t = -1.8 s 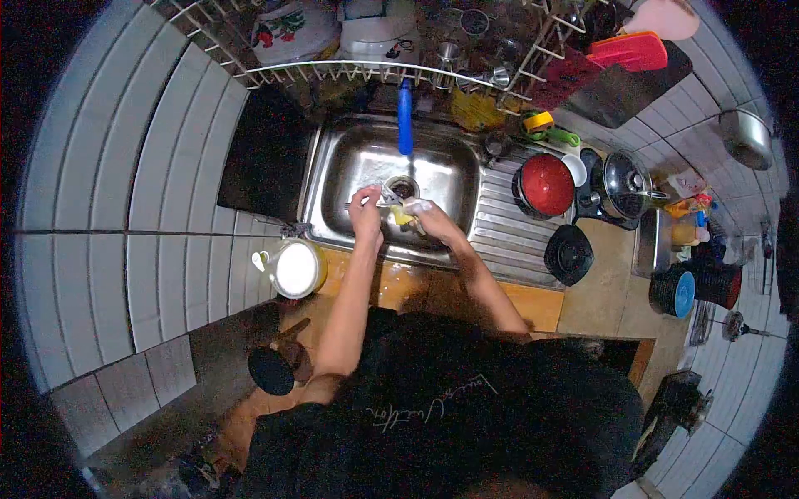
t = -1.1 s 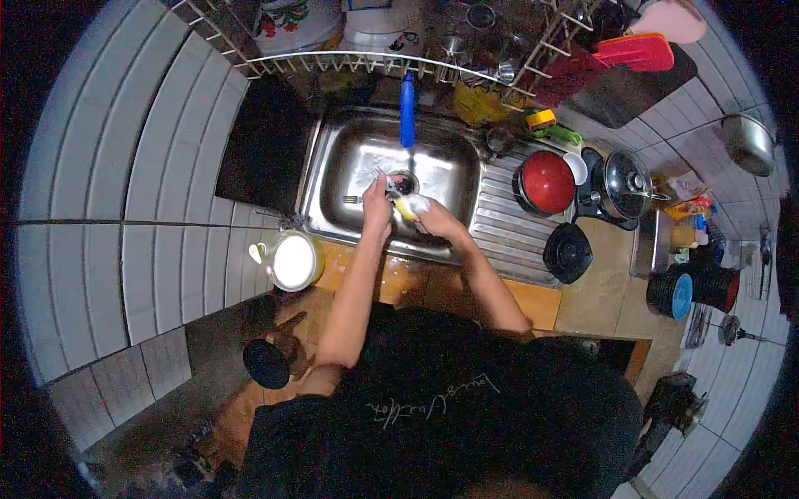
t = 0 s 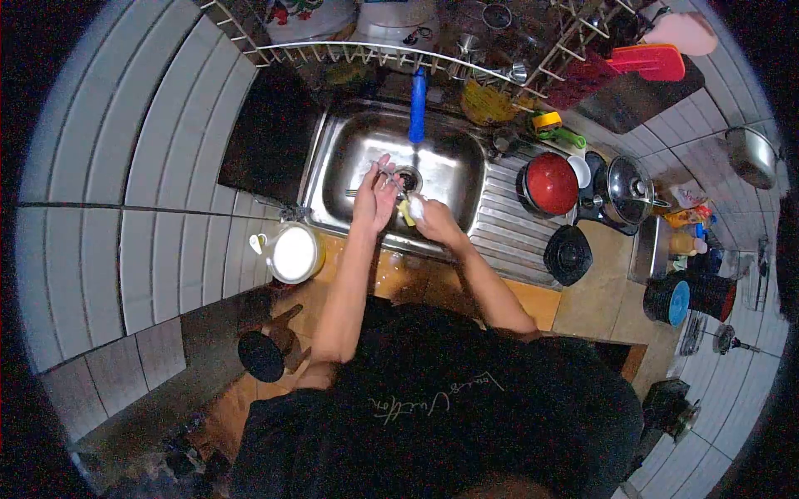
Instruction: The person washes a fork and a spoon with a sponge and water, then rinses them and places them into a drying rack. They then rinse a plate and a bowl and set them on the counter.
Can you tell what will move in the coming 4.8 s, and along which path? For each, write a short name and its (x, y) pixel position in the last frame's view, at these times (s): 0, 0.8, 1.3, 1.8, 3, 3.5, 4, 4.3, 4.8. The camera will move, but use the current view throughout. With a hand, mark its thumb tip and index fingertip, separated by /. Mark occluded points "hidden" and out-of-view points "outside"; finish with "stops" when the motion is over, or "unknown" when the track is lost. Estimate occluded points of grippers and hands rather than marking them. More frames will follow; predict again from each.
yellow soapy sponge: (408, 211) (411, 218) (408, 195) (414, 191) (418, 188) (420, 194) (376, 203) (301, 252) (285, 255)
metal fork: (395, 183) (391, 189) (414, 212) (408, 212) (399, 230) (397, 233) (383, 246) (386, 220) (380, 218)
left hand: (374, 165)/(388, 158) (382, 173)/(378, 179) (402, 177)/(398, 182) (397, 183)/(396, 183) (403, 202)/(410, 200) (401, 212)/(408, 206) (384, 220)/(389, 213) (380, 205)/(383, 198) (373, 201)/(371, 200)
right hand: (417, 216)/(417, 200) (416, 219)/(411, 201) (413, 193)/(408, 190) (418, 196)/(415, 193) (420, 211)/(413, 190) (424, 212)/(413, 197) (374, 214)/(366, 200) (305, 260)/(298, 248) (296, 270)/(281, 256)

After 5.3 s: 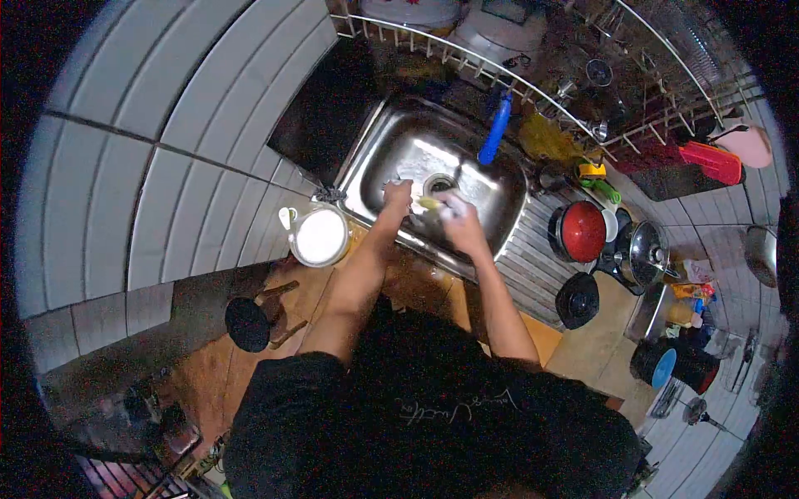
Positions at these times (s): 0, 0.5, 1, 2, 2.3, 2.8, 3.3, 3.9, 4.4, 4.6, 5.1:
yellow soapy sponge: (436, 203) (485, 232) (491, 236) (459, 194) (461, 195) (471, 222) (467, 193) (461, 207) (457, 217) (464, 229) (473, 205)
metal fork: (398, 182) (375, 185) (379, 185) (431, 168) (431, 175) (417, 169) (423, 163) (427, 165) (419, 162) (416, 170) (413, 175)
metal fork: (392, 188) (388, 186) (414, 192) (448, 173) (458, 180) (452, 185) (451, 173) (451, 177) (447, 176) (446, 183) (443, 186)
left hand: (410, 183)/(404, 188) (394, 185)/(376, 195) (392, 187)/(388, 193) (452, 168)/(449, 168) (458, 178)/(462, 181) (438, 165)/(436, 167) (444, 164)/(442, 170) (449, 172)/(448, 175) (442, 161)/(439, 166) (436, 167)/(432, 176) (431, 170)/(424, 184)
right hand: (441, 209)/(434, 199) (494, 235)/(489, 232) (498, 238)/(493, 236) (460, 204)/(467, 198) (459, 198)/(458, 195) (471, 227)/(473, 212) (466, 207)/(467, 178) (462, 212)/(458, 201) (458, 217)/(456, 209) (466, 225)/(462, 223) (479, 207)/(477, 204)

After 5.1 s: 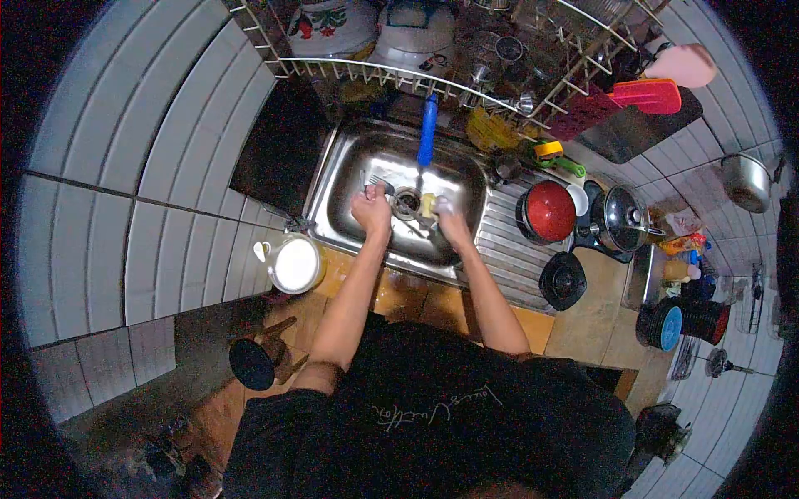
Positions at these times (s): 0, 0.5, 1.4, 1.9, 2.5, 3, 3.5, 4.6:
yellow soapy sponge: (431, 208) (412, 218) (423, 198) (427, 198) (420, 200) (430, 207) (431, 204) (437, 204)
metal fork: (366, 191) (388, 198) (394, 205) (393, 208) (392, 207) (399, 207) (398, 237) (400, 207)
metal fork: (395, 196) (401, 183) (403, 221) (403, 223) (402, 220) (416, 202) (414, 210) (415, 198)
left hand: (382, 184)/(377, 197) (406, 193)/(405, 193) (405, 212)/(408, 212) (407, 213)/(407, 217) (406, 210)/(407, 215) (415, 211)/(415, 212) stops
right hand: (436, 209)/(435, 206) (413, 218)/(409, 216) (424, 215)/(417, 199) (423, 213)/(417, 199) (423, 214)/(412, 198) (442, 194)/(435, 194) (433, 192)/(431, 189) (432, 213)/(429, 196)

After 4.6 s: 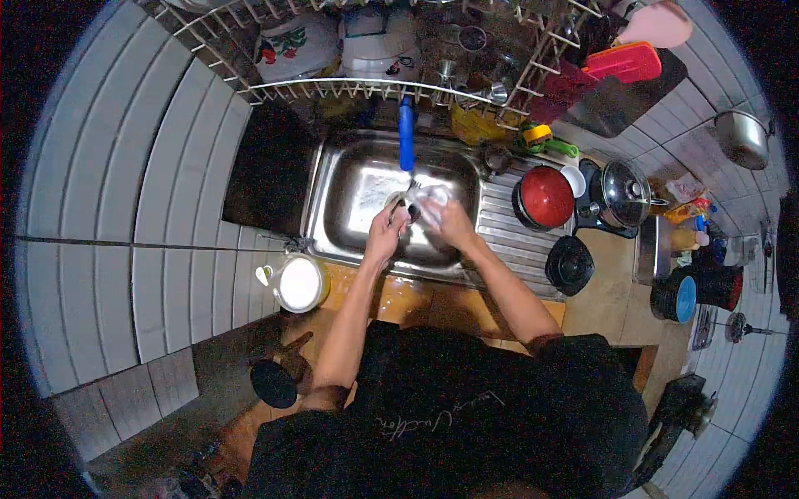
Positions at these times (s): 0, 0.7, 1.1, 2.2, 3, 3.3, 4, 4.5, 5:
yellow soapy sponge: (429, 206) (441, 187) (406, 220) (303, 274) stops
metal fork: (391, 215) (389, 219) (386, 218) (378, 214) (388, 195) (393, 194) (376, 211) (379, 213) (385, 215)
metal fork: (404, 203) (402, 203) (370, 209) (387, 208) (397, 193) (406, 201) (387, 211) (389, 211) (397, 217)
left hand: (406, 210)/(409, 215) (401, 214)/(405, 219) (372, 212)/(377, 213) (384, 208)/(391, 211) (394, 189)/(399, 193) (400, 186)/(405, 190) (383, 206)/(390, 207) (386, 209)/(392, 211) (393, 209)/(398, 212)
right hand: (424, 216)/(418, 200) (438, 191)/(437, 184) (393, 232)/(391, 226) (450, 160)/(445, 168) (435, 127)/(442, 108) (431, 130)/(442, 111) (397, 177)/(398, 183) (397, 185)/(399, 193) (427, 122)/(424, 122)

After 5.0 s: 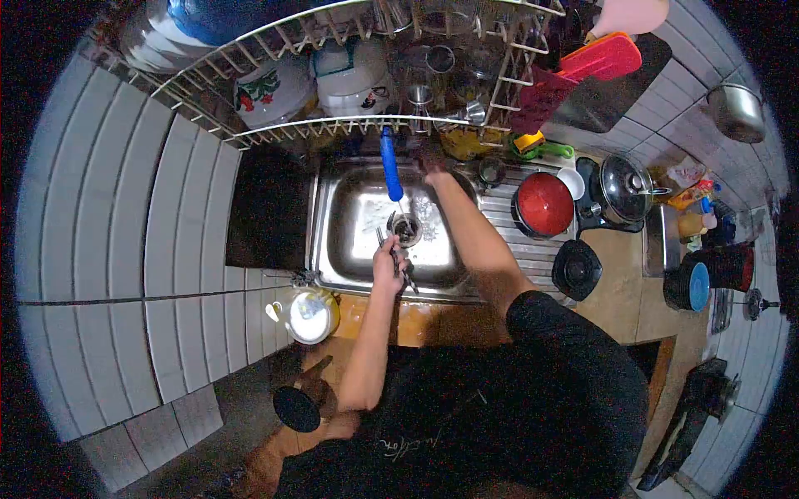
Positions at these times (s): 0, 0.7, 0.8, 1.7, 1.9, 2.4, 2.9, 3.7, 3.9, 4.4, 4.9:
metal fork: (383, 243) (391, 233) (394, 234) hidden hidden hidden hidden (432, 230) stops
metal fork: (396, 245) (401, 227) (403, 232) (396, 227) (393, 229) (391, 237) (397, 241) (416, 226) (416, 226) (418, 233) (417, 226)
left hand: (391, 237)/(396, 239) (397, 227)/(404, 229) (399, 223)/(405, 225) (386, 227)/(394, 225) (383, 228)/(392, 230) (380, 234)/(391, 232) (380, 226)/(391, 226) (403, 203)/(411, 203) (402, 204)/(409, 202) (395, 203)/(403, 215) (399, 208)/(415, 209)
right hand: (417, 143)/(414, 144) (417, 170)/(414, 175) (414, 190)/(412, 196) (393, 206)/(400, 213) (387, 209)/(396, 213) (396, 211)/(399, 209) (406, 210)/(403, 207) (418, 230)/(417, 237) (420, 230)/(419, 237) (422, 232)/(425, 240) (423, 230)/(427, 235)

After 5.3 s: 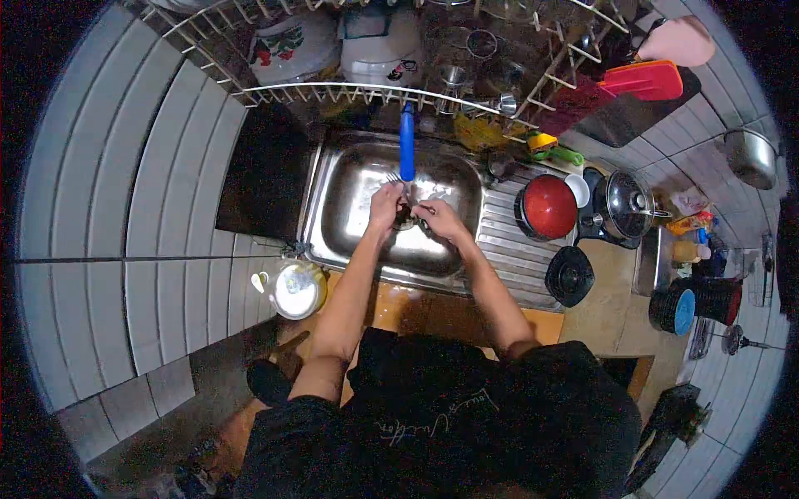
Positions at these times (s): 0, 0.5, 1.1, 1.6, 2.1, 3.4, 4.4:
metal fork: (428, 210) (433, 206) (438, 225) (433, 228) (426, 222) (410, 196) (412, 199)
metal fork: (407, 203) (402, 192) (414, 189) (397, 188) (382, 182) (368, 192) (384, 202)
left hand: (402, 184)/(408, 188) (389, 173)/(395, 170) (395, 175)/(398, 174) (384, 176)/(378, 179) (374, 175)/(370, 184) (374, 184)/(381, 186) (397, 194)/(399, 191)
right hand: (415, 210)/(417, 215) (419, 204)/(418, 205) (432, 199)/(430, 206) (426, 199)/(422, 205) (419, 195)/(418, 200) (411, 171)/(401, 173) (409, 177)/(402, 176)

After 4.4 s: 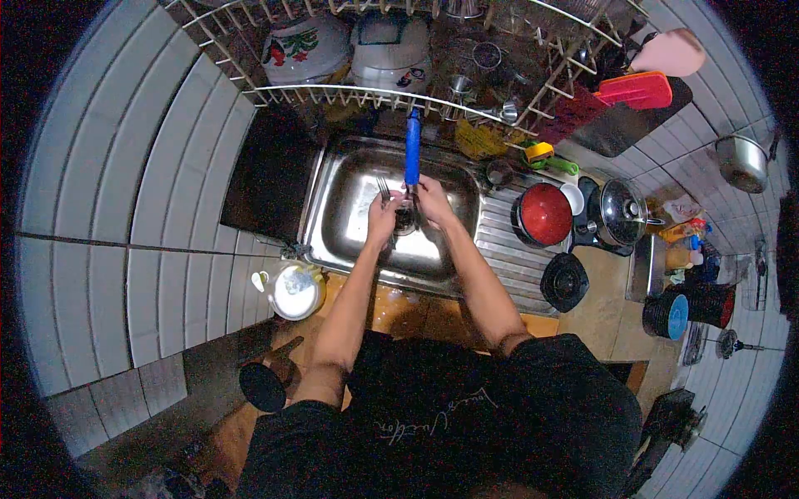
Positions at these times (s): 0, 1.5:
right hand: (411, 182)/(404, 181) (434, 161)/(427, 161)

